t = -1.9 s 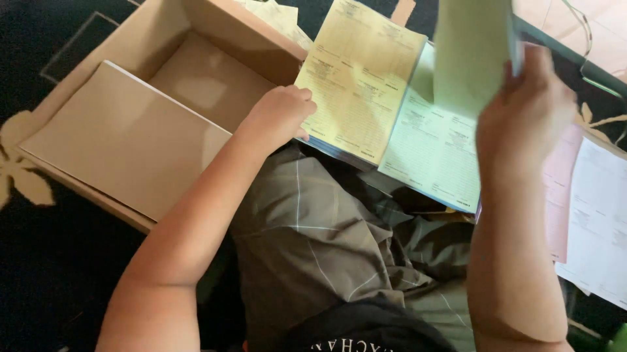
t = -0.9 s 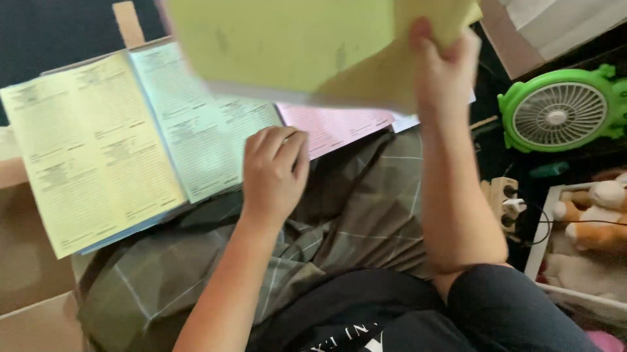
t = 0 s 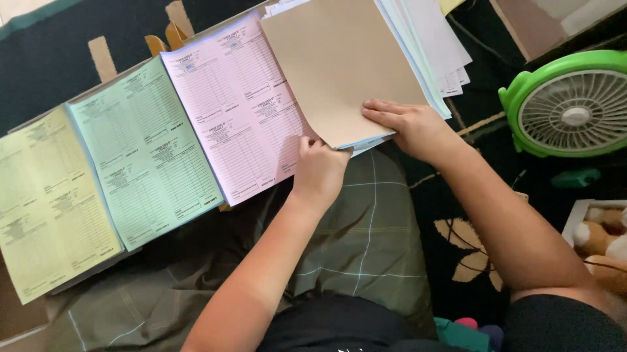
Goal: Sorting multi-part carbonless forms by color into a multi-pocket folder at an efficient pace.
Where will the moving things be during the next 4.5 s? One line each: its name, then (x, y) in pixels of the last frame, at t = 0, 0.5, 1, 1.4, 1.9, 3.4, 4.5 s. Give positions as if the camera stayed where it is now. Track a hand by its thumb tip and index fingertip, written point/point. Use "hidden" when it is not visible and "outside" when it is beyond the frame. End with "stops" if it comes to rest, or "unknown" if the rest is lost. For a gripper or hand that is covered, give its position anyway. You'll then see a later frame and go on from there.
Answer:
stack of collated forms with brown cover: (351, 66) (345, 66) (342, 49) (236, 84) (230, 110) (110, 158) (127, 142)
left hand: (345, 157)/(346, 157) (348, 158)/(347, 156) (317, 150)/(308, 142) (249, 202)/(241, 189) (243, 197)/(242, 199) (152, 239)/(141, 236) (80, 236)/(78, 236)
right hand: (385, 126)/(364, 114) (380, 141)/(364, 119) (401, 117)/(373, 101) (285, 137)/(264, 131) (288, 167)/(263, 155) (179, 218)/(157, 201) (176, 174)/(182, 169)

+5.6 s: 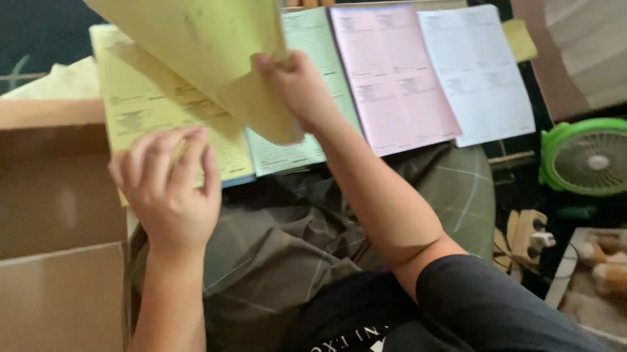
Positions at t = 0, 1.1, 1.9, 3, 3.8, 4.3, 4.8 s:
stack of collated forms with brown cover: (211, 54) (504, 68) (404, 66) (285, 73) (280, 78) (281, 78) (293, 65)
left hand: (208, 141)/(211, 138) (490, 126)/(487, 131) (390, 154)/(385, 138) (288, 174)/(277, 162) (286, 169)/(274, 166) (287, 165)/(276, 161) (221, 142)/(215, 142)
right hand: (266, 61)/(273, 76) (511, 127)/(502, 113) (425, 126)/(413, 117) (329, 134)/(307, 125) (314, 158)/(297, 135) (315, 159)/(296, 134) (331, 109)/(339, 108)

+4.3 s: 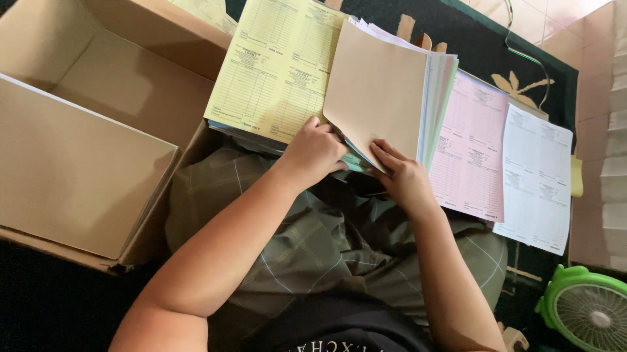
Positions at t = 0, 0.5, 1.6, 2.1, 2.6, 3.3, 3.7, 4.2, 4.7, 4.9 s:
stack of collated forms with brown cover: (384, 93) (397, 89) (335, 41) outside (560, 184) (555, 191) (593, 187) (487, 146) stops
left hand: (343, 165)/(337, 157) (306, 116)/(303, 112) (347, 133)/(350, 133) (520, 237)/(518, 231) (512, 238)/(520, 230) (519, 232)/(516, 233) (460, 202)/(460, 189) (430, 205)/(427, 203) (439, 202)/(432, 203) (433, 207)/(427, 202)
right hand: (370, 173)/(367, 145) (406, 141)/(412, 143) (349, 76)/(340, 93) outside (551, 240)/(546, 224) (545, 242)/(544, 224) (595, 220)/(594, 216) (475, 205)/(471, 194) (474, 217)/(472, 191) (470, 218)/(470, 190)

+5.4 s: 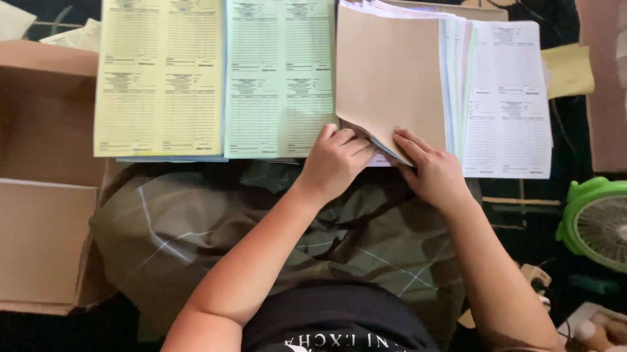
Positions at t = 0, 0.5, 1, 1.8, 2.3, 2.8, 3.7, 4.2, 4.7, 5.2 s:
stack of collated forms with brown cover: (397, 80) (360, 29) (267, 71) (261, 70) (260, 68) (259, 70) (141, 66) (138, 71) (145, 76) (138, 75)
left hand: (374, 152)/(366, 156) (249, 168)/(241, 142) (255, 159)/(246, 149) (249, 156)/(238, 150) (248, 156)/(241, 149) (239, 134)/(237, 141) (139, 151)/(127, 158) (119, 151)/(117, 159) (124, 151)/(121, 156) (118, 162)/(108, 151)
right hand: (401, 166)/(392, 139) (407, 89)/(389, 66) (296, 147)/(276, 128) (283, 162)/(268, 129) (288, 158)/(269, 129) (294, 144)/(282, 127) (174, 129)/(180, 130) (166, 156)/(167, 131) (179, 156)/(171, 129) (180, 148)/(171, 128)

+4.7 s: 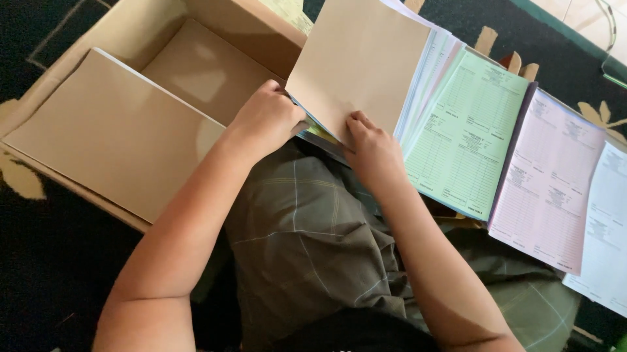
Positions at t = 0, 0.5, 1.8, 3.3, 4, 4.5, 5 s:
stack of collated forms with brown cover: (364, 70) (370, 69) (538, 36) outside (581, 176) (514, 82) (466, 112)
left hand: (301, 122)/(295, 125) (316, 136)/(308, 121) (418, 282)/(421, 291) (533, 235)/(535, 220) (531, 226)/(529, 228) (415, 186)/(408, 171) (417, 176)/(400, 171)
right hand: (341, 149)/(348, 122) (343, 142)/(346, 121) (552, 97)/(522, 105) outside (540, 243)/(550, 222) (519, 162)/(509, 139) (441, 196)/(443, 166)

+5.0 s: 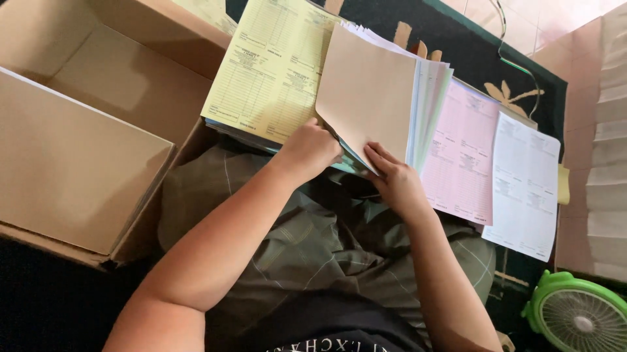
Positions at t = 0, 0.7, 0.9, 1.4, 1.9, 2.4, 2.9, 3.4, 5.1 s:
stack of collated forms with brown cover: (374, 96) (376, 95) (378, 95) (374, 96) (377, 97) (412, 51) (282, 60) (279, 63) outside
left hand: (343, 161)/(328, 158) (341, 161)/(329, 156) (349, 150)/(341, 151) (347, 156)/(339, 156) (350, 151)/(346, 152) (241, 137)/(237, 107) (243, 124)/(220, 126) (231, 116)/(214, 124) (499, 254)/(493, 252)
right hand: (366, 175)/(363, 148) (362, 176)/(362, 148) (365, 170)/(363, 147) (363, 173)/(362, 149) (359, 173)/(364, 148) (441, 88)/(447, 112) (279, 116)/(280, 113) (274, 131)/(275, 113) outside

